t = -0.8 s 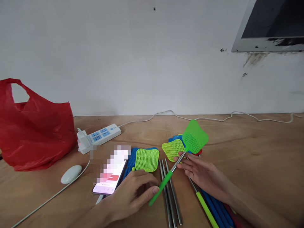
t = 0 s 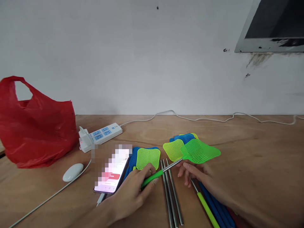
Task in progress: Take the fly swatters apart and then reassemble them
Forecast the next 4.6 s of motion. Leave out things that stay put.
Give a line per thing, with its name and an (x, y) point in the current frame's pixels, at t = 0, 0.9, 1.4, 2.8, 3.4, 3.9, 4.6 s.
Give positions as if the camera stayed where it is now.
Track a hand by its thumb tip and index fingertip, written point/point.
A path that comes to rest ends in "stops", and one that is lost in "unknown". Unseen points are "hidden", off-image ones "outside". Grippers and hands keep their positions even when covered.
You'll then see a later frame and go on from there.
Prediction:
green fly swatter head with metal rod: (196, 153) (197, 153) (197, 151) (211, 158) (225, 140) (202, 142) (189, 145)
green fly swatter handle grip: (152, 179) (149, 187) hidden (162, 184) (151, 187) (146, 178) (139, 182)
left hand: (157, 179)/(155, 182) (161, 183)/(155, 194) (160, 182)/(155, 193) (164, 185)/(161, 199) (162, 174)/(153, 192) (151, 169)/(151, 159) (145, 170)/(145, 169)
right hand: (183, 163)/(179, 170) (191, 156)/(192, 165) (189, 156)/(192, 173) (186, 169)/(181, 170) (209, 146)/(209, 153) (193, 154)/(192, 164) (189, 157)/(194, 174)

